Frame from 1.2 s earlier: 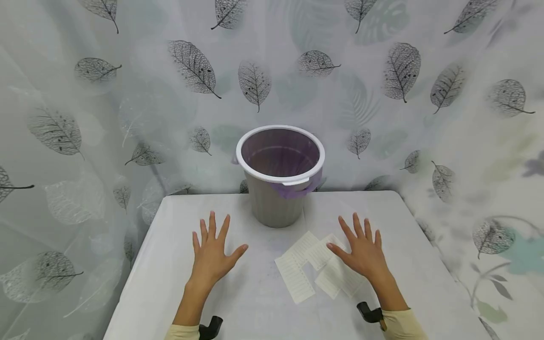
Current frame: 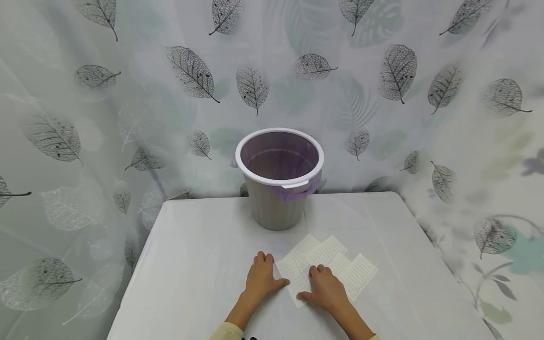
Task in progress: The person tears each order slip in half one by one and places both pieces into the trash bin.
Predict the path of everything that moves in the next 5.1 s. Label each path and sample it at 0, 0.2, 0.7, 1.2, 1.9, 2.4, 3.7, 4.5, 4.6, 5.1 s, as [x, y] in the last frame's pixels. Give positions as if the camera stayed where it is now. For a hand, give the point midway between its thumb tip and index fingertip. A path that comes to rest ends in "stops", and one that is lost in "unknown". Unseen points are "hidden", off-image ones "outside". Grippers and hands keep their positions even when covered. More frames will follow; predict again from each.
white paper order slip: [294, 280] [295, 280] [293, 286] [291, 280] [291, 258] [294, 256] [297, 266] [297, 263] [296, 262] [296, 257]
left hand: [283, 275] [283, 276] [282, 278] [281, 272] [282, 258] [284, 243] [295, 251] [293, 246] [292, 245] [286, 245]
right hand: [307, 287] [307, 287] [305, 287] [304, 283] [305, 256] [306, 251] [301, 253] [301, 248] [302, 247] [308, 245]

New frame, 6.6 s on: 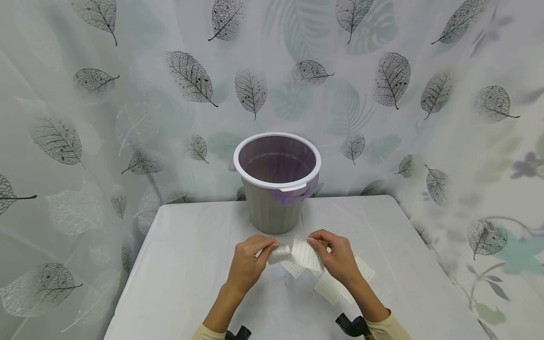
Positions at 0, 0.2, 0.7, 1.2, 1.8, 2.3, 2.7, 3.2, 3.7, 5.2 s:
white paper order slip: [299, 254] [300, 253] [305, 250] [308, 247] [311, 227] [306, 191] [299, 167] [289, 156] [288, 162] hidden
left hand: [280, 245] [279, 245] [279, 244] [278, 241] [269, 218] [261, 178] [259, 155] [264, 145] [264, 155] [282, 198]
right hand: [310, 241] [312, 240] [314, 238] [318, 234] [320, 216] [317, 180] [309, 155] [296, 144] [291, 152] [316, 192]

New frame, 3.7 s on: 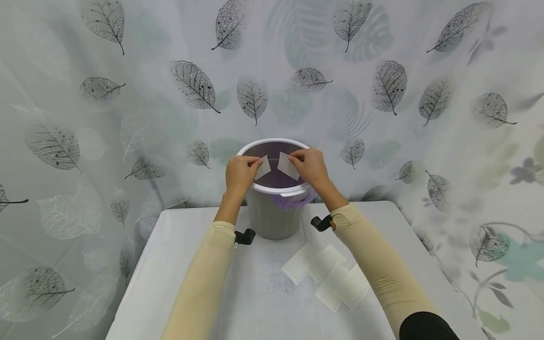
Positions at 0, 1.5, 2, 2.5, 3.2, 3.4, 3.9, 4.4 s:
white paper order slip: [300, 263] [300, 263] [300, 263] [300, 263] [300, 263] [300, 263] [299, 267] [292, 272]
left hand: [264, 159] [282, 201] [285, 227] [287, 244] [289, 264] [290, 267] [286, 273] [280, 276]
right hand: [291, 157] [315, 195] [319, 217] [315, 237] [313, 258] [312, 260] [314, 265] [312, 266]

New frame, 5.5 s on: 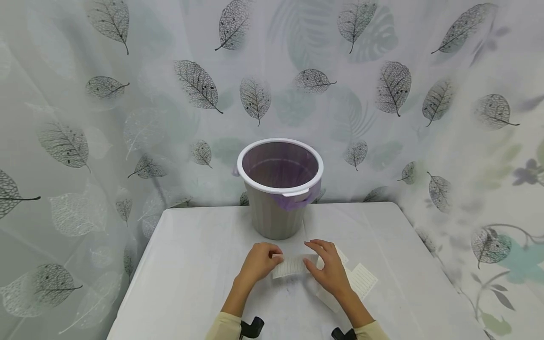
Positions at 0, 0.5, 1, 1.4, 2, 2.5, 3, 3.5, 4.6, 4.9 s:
white paper order slip: [291, 265] [291, 259] [293, 259] [296, 263] [297, 266] [298, 263] [299, 261] [299, 258] stops
left hand: [285, 259] [284, 253] [289, 252] [297, 255] [299, 256] [300, 253] [300, 251] [296, 248] [295, 246] [293, 244]
right hand: [307, 253] [306, 251] [305, 253] [303, 254] [301, 256] [302, 253] [303, 249] [307, 246] [310, 243] [310, 242]

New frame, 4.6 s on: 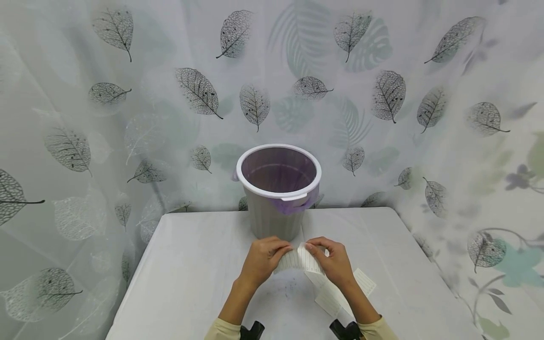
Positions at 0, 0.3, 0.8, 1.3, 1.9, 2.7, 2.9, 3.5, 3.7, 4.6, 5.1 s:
white paper order slip: [299, 258] [299, 256] [301, 256] [306, 252] [315, 234] [307, 194] [304, 187] [294, 174] [293, 174] [288, 178] hidden
left hand: [294, 249] [292, 247] [291, 246] [287, 242] [275, 223] [269, 184] [268, 177] [271, 162] [271, 163] [270, 169] [267, 171]
right hand: [308, 246] [309, 245] [309, 243] [312, 240] [320, 221] [312, 181] [311, 174] [301, 161] [298, 161] [293, 169] [296, 169]

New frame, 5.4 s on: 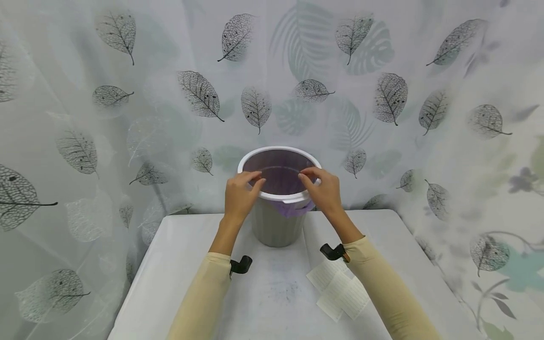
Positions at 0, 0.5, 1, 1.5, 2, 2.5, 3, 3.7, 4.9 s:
white paper order slip: [326, 272] [326, 272] [326, 272] [326, 272] [326, 272] [326, 272] [324, 272] [316, 272] [295, 273]
left hand: [265, 177] [262, 191] [259, 212] [256, 231] [268, 251] [277, 266] [280, 269] [282, 267] [289, 265]
right hand: [303, 174] [320, 186] [328, 209] [328, 230] [326, 262] [321, 282] [319, 283] [318, 275] [310, 260]

